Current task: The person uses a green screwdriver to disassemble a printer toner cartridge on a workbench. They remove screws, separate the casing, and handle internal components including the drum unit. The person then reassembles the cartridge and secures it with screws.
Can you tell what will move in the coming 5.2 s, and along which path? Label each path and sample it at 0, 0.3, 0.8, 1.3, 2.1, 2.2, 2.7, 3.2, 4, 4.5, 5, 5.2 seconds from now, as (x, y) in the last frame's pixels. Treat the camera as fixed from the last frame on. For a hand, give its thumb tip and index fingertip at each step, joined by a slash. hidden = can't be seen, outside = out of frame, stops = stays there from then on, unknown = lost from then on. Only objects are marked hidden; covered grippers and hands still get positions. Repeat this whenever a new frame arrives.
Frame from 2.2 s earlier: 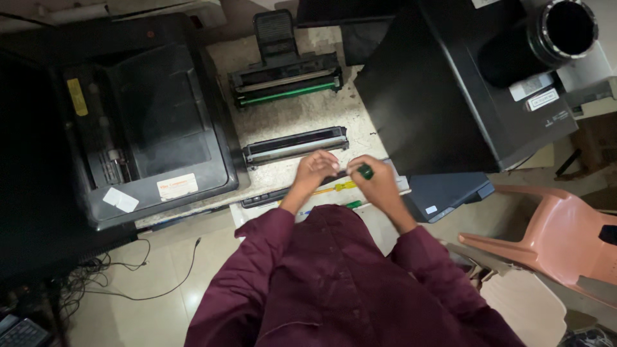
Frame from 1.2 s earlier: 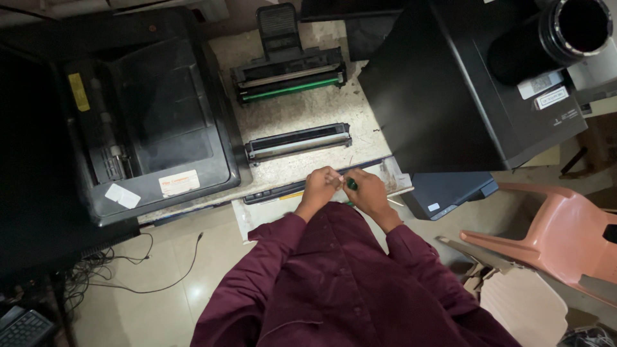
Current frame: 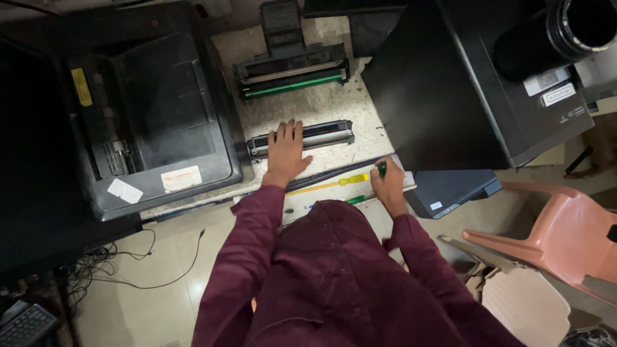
green-handled screwdriver: (382, 170) (371, 180) (365, 165) (346, 147) (285, 149) (285, 148) (284, 144) (283, 144) hidden hidden hidden hidden
black toner cartridge section with gray roller: (301, 139) (308, 136) (320, 137) (317, 138) (320, 149) (320, 149) (319, 141) (317, 140) (322, 135) (321, 131) stops
left hand: (309, 156)/(299, 124) (312, 151)/(306, 126) (328, 150)/(319, 121) (312, 149)/(318, 125) (316, 160)/(319, 152) (317, 164)/(319, 152) (321, 156)/(321, 145) (319, 153)/(317, 143) (322, 143)/(314, 126) (323, 137)/(318, 120) stops
right hand: (375, 167)/(378, 163) (362, 183)/(365, 174) (374, 161)/(379, 157) (354, 146)/(362, 138) (285, 150)/(287, 143) (286, 149)/(287, 141) (284, 148)/(284, 139) (284, 149)/(284, 140) (251, 141)/(265, 125) (251, 144)/(245, 127) (243, 140)/(251, 121) (253, 141)/(254, 128)

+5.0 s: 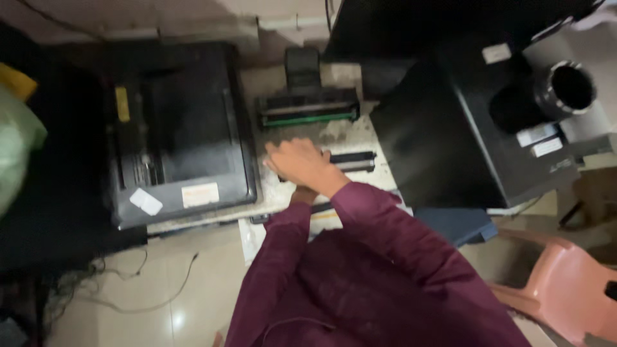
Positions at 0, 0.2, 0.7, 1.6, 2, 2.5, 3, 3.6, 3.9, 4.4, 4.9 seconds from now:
right hand: (265, 164)/(273, 148) (273, 166)/(275, 154) (280, 169)/(271, 153) (271, 169)/(278, 151) (289, 168)/(274, 156) (280, 167)/(277, 155) (270, 171)/(280, 153) (276, 171)/(278, 157) (275, 166)/(278, 155) (273, 167)/(281, 149) (282, 166)/(275, 153)

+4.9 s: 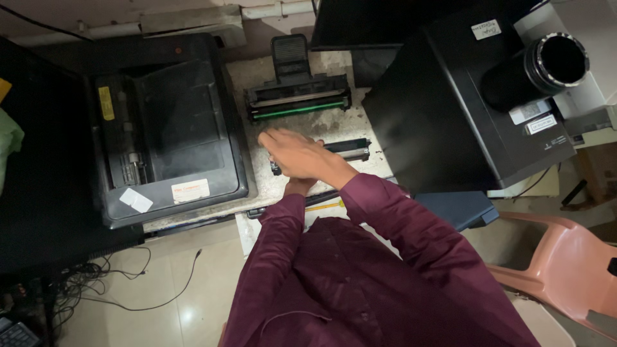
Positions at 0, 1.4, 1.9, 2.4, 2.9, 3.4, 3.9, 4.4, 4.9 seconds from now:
green-handled screwdriver: hidden hidden (275, 142) (274, 142) (274, 146) (269, 142) (263, 139) (264, 151) (261, 152)
black toner cartridge section with gray roller: (326, 153) (330, 153) (319, 155) (317, 145) (315, 146) (315, 142) (317, 146) stops
left hand: (327, 157)/(323, 142) (328, 163)/(325, 142) (286, 167)/(262, 160) (279, 162)/(268, 163) (278, 162)/(266, 164) (280, 164)/(269, 169) stops
right hand: (274, 156)/(266, 143) (274, 158)/(270, 146) (275, 149)/(275, 133) (273, 148)/(274, 134) (274, 152)/(279, 139) (262, 151)/(271, 136) (261, 147)/(258, 121) (258, 141)/(256, 120) (261, 139)/(250, 119)

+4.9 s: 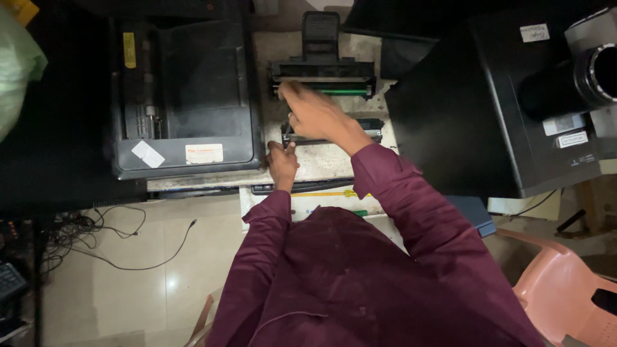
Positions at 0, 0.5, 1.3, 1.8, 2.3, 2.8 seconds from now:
green-handled screwdriver: (288, 127) (288, 127) hidden hidden hidden (305, 119)
right hand: (290, 114)/(283, 90) (289, 116)/(284, 96) (278, 123)/(284, 97) (282, 127)/(289, 101) (293, 128)/(293, 107) (303, 123)/(306, 109)

